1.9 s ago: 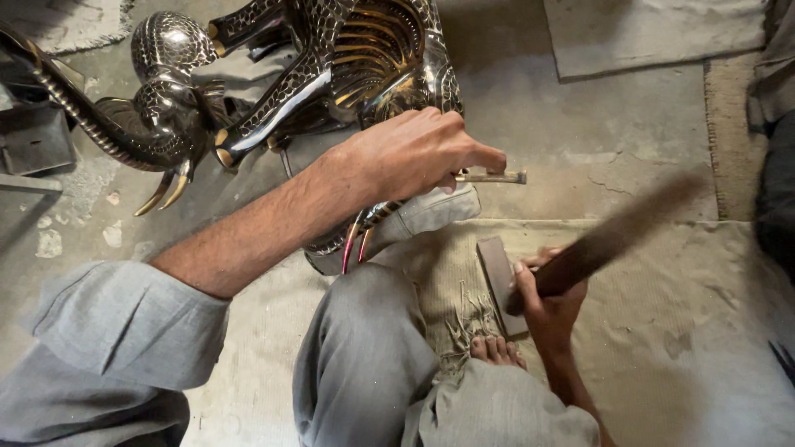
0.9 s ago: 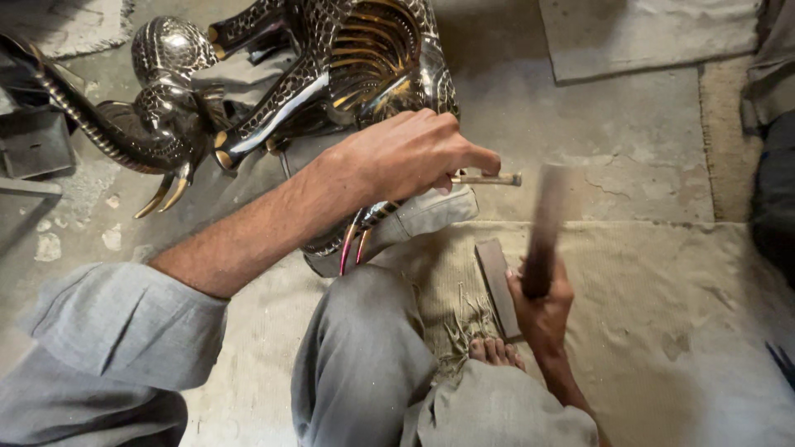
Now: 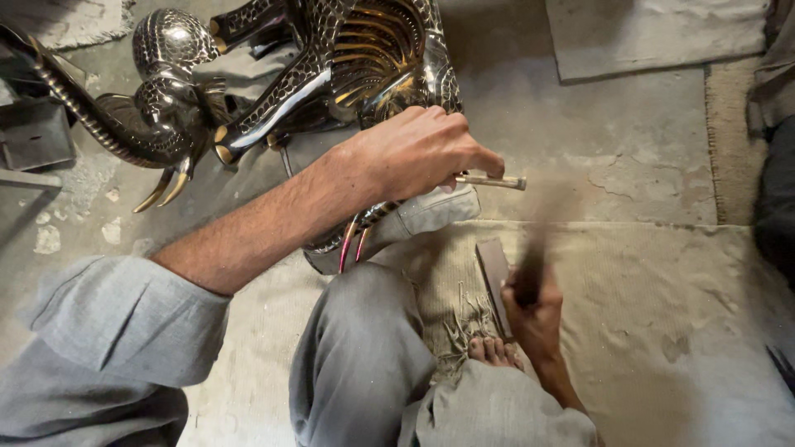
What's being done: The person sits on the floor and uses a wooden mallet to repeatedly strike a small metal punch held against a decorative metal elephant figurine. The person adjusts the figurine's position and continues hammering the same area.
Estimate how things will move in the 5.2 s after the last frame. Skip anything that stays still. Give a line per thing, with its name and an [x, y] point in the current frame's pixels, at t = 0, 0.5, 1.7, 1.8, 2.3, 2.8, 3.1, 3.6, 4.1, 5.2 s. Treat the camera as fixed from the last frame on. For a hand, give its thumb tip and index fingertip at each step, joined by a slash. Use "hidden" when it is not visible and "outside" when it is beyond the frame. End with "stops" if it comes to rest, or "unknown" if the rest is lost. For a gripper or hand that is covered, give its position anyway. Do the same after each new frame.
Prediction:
wooden mallet stick: [537, 246] [542, 233] [537, 234] [583, 247] [541, 241] [548, 239] [556, 236] [530, 232] [537, 238] [539, 233]
small metal punch: [492, 181] [493, 176] [491, 176] [492, 176] [492, 177] [490, 174] [492, 176] [490, 174] [491, 177] [499, 160]
left hand: [455, 181]/[502, 171] [459, 177]/[504, 162] [454, 177]/[503, 167] [456, 175]/[501, 164] [460, 172]/[503, 160] [457, 172]/[499, 158] [458, 171]/[504, 156] [458, 171]/[500, 159] [459, 171]/[502, 159] [460, 169]/[507, 144]
right hand: [503, 273]/[518, 263] [505, 276]/[519, 258] [508, 272]/[521, 261] [510, 271]/[525, 260] [505, 279]/[514, 267] [506, 273]/[520, 263] [513, 275]/[525, 261] [511, 278]/[518, 263] [510, 274]/[525, 261] [506, 289]/[528, 262]

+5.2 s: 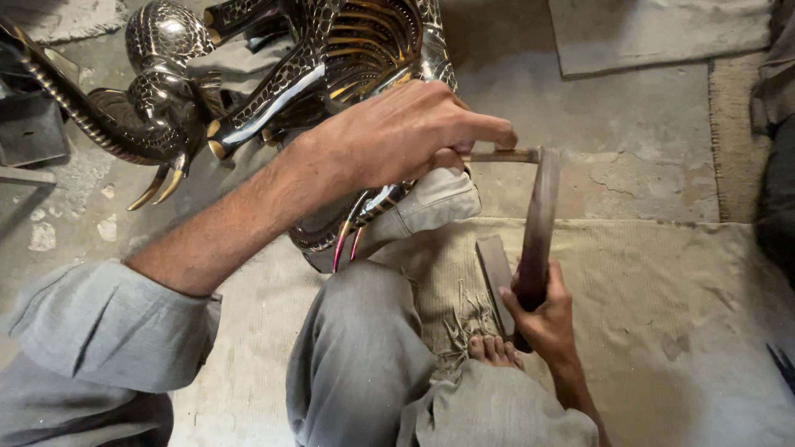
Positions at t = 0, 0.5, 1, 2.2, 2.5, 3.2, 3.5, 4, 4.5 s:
wooden mallet stick: [539, 230] [588, 215] [586, 204] [595, 195] [629, 211] [634, 211] [553, 204] [563, 180] [636, 187]
right hand: [505, 287]/[528, 260] [521, 272]/[558, 246] [518, 263]/[540, 247] [514, 246]/[534, 240] [518, 251]/[540, 243] [516, 249]/[539, 243] [512, 253]/[531, 247] [513, 258]/[550, 236] [532, 257]/[577, 228]

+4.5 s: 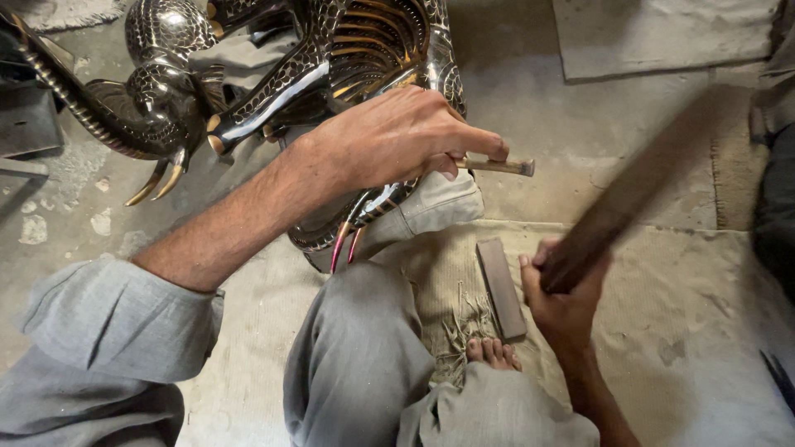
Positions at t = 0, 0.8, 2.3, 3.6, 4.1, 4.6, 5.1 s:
wooden mallet stick: [636, 192] [555, 188] [570, 229] [600, 145] [615, 101] [621, 61] [616, 54]
small metal punch: [497, 165] [495, 169] [499, 178] [466, 81] [476, 76] [472, 77] [470, 80]
left hand: [458, 168]/[502, 146] [456, 163]/[504, 148] [460, 180]/[510, 159] [455, 117]/[458, 57] [464, 117]/[466, 52] stops
right hand: [531, 260]/[577, 232] [526, 266]/[567, 233] [533, 286]/[573, 266] [607, 212]/[637, 156] [667, 158]/[659, 86] [730, 132]/[736, 23] [724, 126]/[719, 19]

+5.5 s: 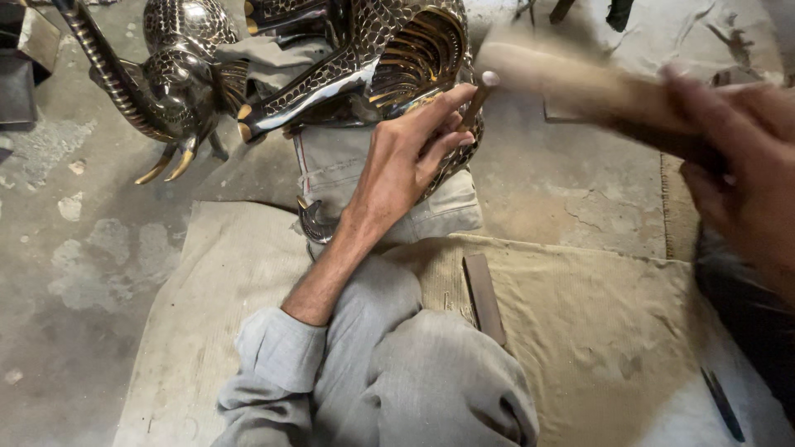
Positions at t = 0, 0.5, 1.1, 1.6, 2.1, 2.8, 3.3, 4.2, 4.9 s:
wooden mallet stick: [599, 99] [602, 95] [595, 98] [604, 92] [599, 88] [588, 91] [592, 74] [593, 37] [579, 73]
small metal punch: [477, 103] [475, 107] [471, 110] [471, 109] [473, 109] [464, 105] [462, 102] [460, 97] [453, 99]
left hand: [464, 136]/[468, 84] [462, 140]/[468, 87] [461, 142]/[467, 90] [460, 144]/[462, 91] [459, 141]/[465, 91] [458, 140]/[457, 89] [458, 140]/[457, 88] [456, 139]/[451, 86] [457, 139]/[446, 88]
right hand: [682, 159]/[692, 65] [689, 159]/[687, 68] [685, 158]/[674, 71] [688, 160]/[682, 69] [684, 156]/[681, 58] [684, 143]/[656, 62] [684, 138]/[665, 52] [671, 118]/[639, 24] [674, 118]/[636, 34]

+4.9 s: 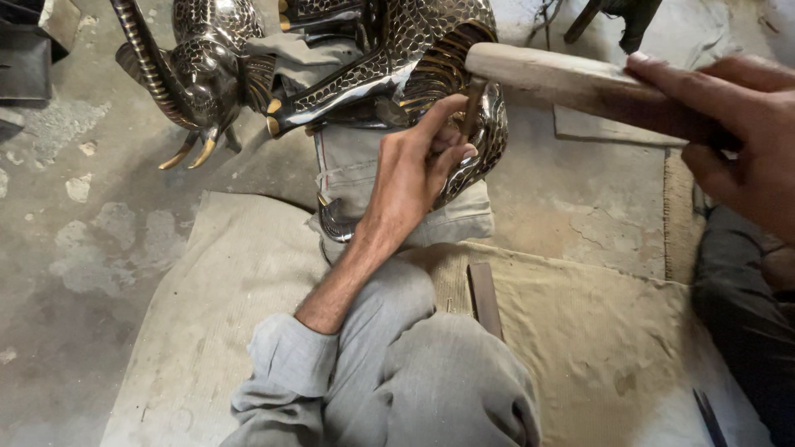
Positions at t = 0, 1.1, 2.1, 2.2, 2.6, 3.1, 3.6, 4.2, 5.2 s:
wooden mallet stick: [596, 93] [588, 91] [590, 65] [578, 99] [580, 87] [561, 118] [559, 121] [556, 102] [545, 135]
small metal punch: [472, 109] [466, 113] [460, 117] [457, 120] [452, 123] [446, 136] [440, 138] [438, 143] [429, 156]
left hand: [472, 148]/[466, 97] [466, 151]/[456, 98] [460, 156]/[451, 105] [461, 156]/[452, 106] [460, 159]/[448, 109] [454, 165]/[440, 118] [450, 167]/[435, 122] [446, 171]/[431, 126] [442, 177]/[428, 134]
right hand: [686, 144]/[656, 60] [678, 133]/[642, 63] [679, 136]/[633, 56] [669, 140]/[620, 73] [672, 147]/[634, 59] [661, 161]/[623, 85] [658, 157]/[609, 93] [644, 153]/[606, 92] [639, 163]/[591, 106]

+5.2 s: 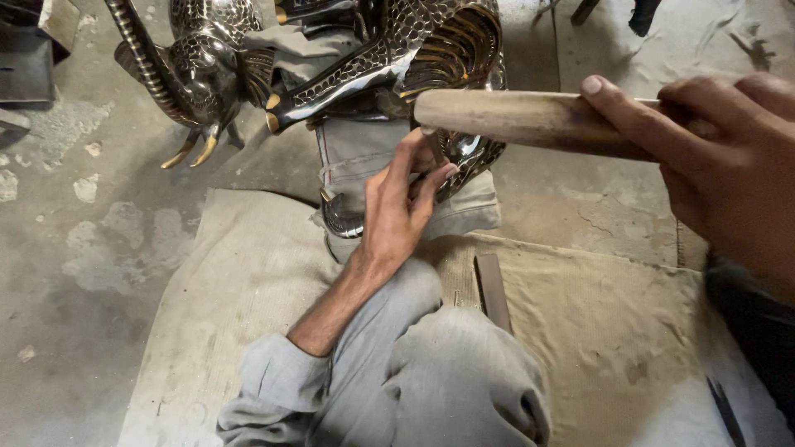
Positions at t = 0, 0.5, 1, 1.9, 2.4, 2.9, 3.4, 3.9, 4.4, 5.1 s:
wooden mallet stick: [553, 122] [551, 132] [542, 141] [534, 136] [512, 146] [515, 164] [515, 174] [509, 175] [524, 187] [526, 215]
small metal punch: [434, 147] [429, 152] [424, 155] [414, 160] [405, 166] hidden hidden hidden [392, 202] hidden
left hand: [446, 167]/[431, 124] [442, 173]/[427, 131] [436, 177]/[419, 143] [427, 181]/[414, 146] [425, 180]/[407, 157] [415, 185]/[404, 170] [408, 191]/[397, 172] [400, 196]/[388, 180] [397, 200]/[390, 176] [405, 206]/[400, 186]
right hand: [651, 148]/[600, 91] [645, 152]/[593, 97] [642, 152]/[591, 108] [629, 170]/[596, 112] [605, 164]/[565, 132] [593, 172]/[565, 133] [597, 168]/[568, 133] [601, 174]/[572, 141] [615, 195]/[589, 158] [582, 192]/[566, 162]

